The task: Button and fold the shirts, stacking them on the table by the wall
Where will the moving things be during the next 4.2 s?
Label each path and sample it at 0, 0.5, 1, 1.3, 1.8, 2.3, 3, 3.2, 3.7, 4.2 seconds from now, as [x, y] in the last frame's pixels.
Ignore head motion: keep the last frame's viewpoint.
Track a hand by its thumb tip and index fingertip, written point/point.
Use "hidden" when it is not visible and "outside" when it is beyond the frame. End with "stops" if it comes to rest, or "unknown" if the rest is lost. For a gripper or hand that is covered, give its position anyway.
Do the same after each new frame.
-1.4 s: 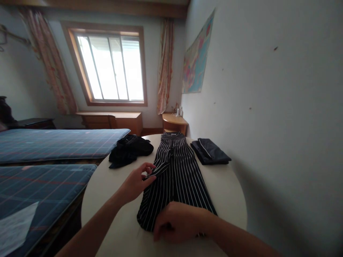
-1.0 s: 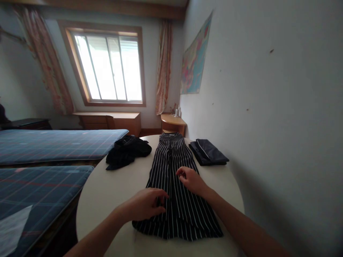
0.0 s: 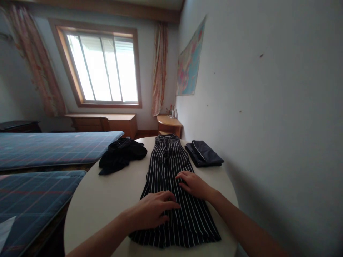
black shirt with white pinstripes: [170, 180] [172, 182] [172, 179] [172, 174] [169, 170] [169, 171] [169, 170] [169, 171] [170, 174] [172, 175]
left hand: [168, 218]/[181, 209] [183, 229]/[187, 233] [174, 202]/[181, 196] [172, 208]/[183, 189] [176, 210]/[182, 190] [173, 204]/[183, 194] [174, 207]/[183, 197] [171, 206]/[179, 197] [178, 214]/[189, 210] [170, 189]/[174, 176]
right hand: [181, 184]/[176, 179] [184, 175]/[184, 178] [182, 165]/[182, 166] [172, 154]/[174, 152] [171, 149]/[170, 148] [170, 148]/[173, 147] [170, 143]/[171, 144] [178, 143]/[177, 142] [186, 159]/[188, 161] [195, 160]/[193, 161]

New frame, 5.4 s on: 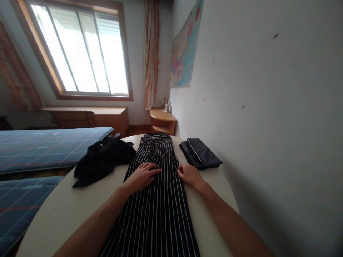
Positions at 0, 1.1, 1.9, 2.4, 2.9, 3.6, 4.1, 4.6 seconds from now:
black shirt with white pinstripes: [155, 183] [154, 185] [154, 192] [156, 196] [156, 194] [157, 192] [157, 188] [155, 189]
left hand: [152, 176]/[161, 171] outside/[176, 255] outside outside outside outside [136, 215]/[147, 217] [140, 214]/[150, 219]
right hand: [179, 170]/[179, 172] [180, 168]/[182, 170] [175, 174]/[173, 171] [182, 168]/[179, 167] [182, 169]/[181, 166] [174, 176]/[173, 169] [170, 181]/[169, 174] [158, 213]/[152, 194]

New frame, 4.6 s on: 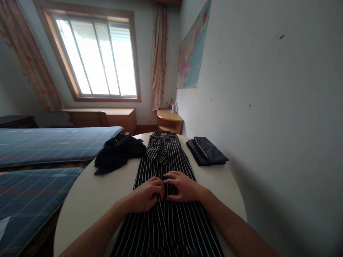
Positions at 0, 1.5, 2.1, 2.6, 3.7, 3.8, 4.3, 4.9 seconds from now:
black shirt with white pinstripes: [166, 178] [165, 176] [165, 177] [167, 177] [166, 173] stops
left hand: [153, 197]/[162, 202] [157, 189]/[162, 188] [154, 189]/[163, 188] [163, 206]/[170, 213] [168, 223]/[177, 222] [169, 222]/[174, 221] [178, 217]/[179, 218] [181, 221]/[185, 218]
right hand: [168, 199]/[163, 183] [164, 241]/[166, 226] [155, 235]/[156, 234] [174, 181]/[173, 181] [161, 147]/[164, 146] [159, 148]/[162, 145] [165, 146]/[164, 143] [168, 150]/[166, 149]

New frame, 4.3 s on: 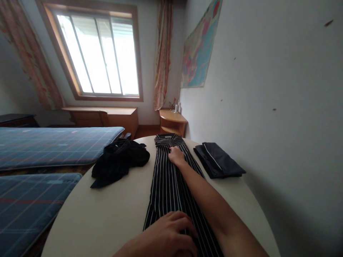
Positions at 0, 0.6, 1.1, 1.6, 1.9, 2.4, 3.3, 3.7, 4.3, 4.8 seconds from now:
black shirt with white pinstripes: [175, 187] [177, 189] [179, 191] stops
left hand: outside outside [151, 184]/[158, 176] [153, 180]/[158, 174] [152, 179]/[157, 172] [152, 180]/[156, 178] [148, 178]/[153, 176] [151, 178]/[153, 179] [160, 193]/[165, 183] [183, 226]/[186, 201]
right hand: [170, 154]/[169, 149] [174, 159]/[172, 157] [166, 176]/[170, 177] [144, 244]/[148, 242] outside [139, 235]/[144, 235] [136, 248]/[144, 249] [132, 256]/[140, 256] [152, 232]/[148, 229] [175, 169]/[176, 169]

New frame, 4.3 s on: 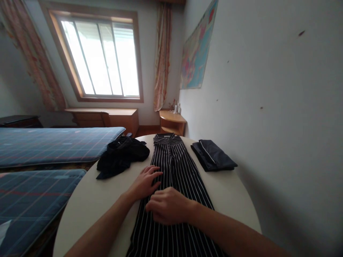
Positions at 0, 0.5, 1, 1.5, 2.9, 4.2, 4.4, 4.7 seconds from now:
black shirt with white pinstripes: [174, 184] [174, 183] [173, 175] [170, 172] [174, 175] [171, 185] [171, 189] [171, 191]
left hand: [159, 183]/[164, 174] [178, 208]/[181, 189] [166, 176]/[167, 163] [167, 177]/[168, 163] [166, 176]/[167, 162] [168, 204]/[170, 184] [168, 210]/[171, 187] [170, 212]/[171, 188]
right hand: [151, 211]/[148, 210] [173, 162]/[173, 163] [161, 144]/[162, 142] [153, 141]/[155, 139] [168, 148]/[171, 145] [176, 197]/[179, 189] [179, 201]/[181, 202] [173, 204]/[174, 199]

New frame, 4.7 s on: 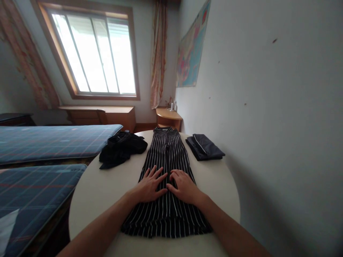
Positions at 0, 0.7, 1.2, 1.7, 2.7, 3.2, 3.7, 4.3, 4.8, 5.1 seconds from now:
black shirt with white pinstripes: [167, 176] [167, 177] [167, 173] [168, 166] [169, 191] [169, 192] [168, 176] [170, 194] [172, 199] [172, 185]
left hand: [167, 191]/[168, 174] [152, 228]/[161, 220] [129, 219]/[148, 209] [141, 183]/[153, 179] [145, 199]/[154, 194] [147, 193]/[148, 192] [149, 159]/[151, 158] [152, 176]/[154, 177] [153, 164]/[154, 164] [154, 153]/[155, 153]
right hand: [169, 185]/[170, 181] [176, 252]/[169, 209] [194, 216]/[176, 200] [194, 182]/[186, 177] [185, 195]/[187, 192] [189, 192]/[188, 190] [183, 157]/[180, 156] [184, 176]/[183, 174] [190, 169]/[189, 168] [186, 154]/[184, 153]

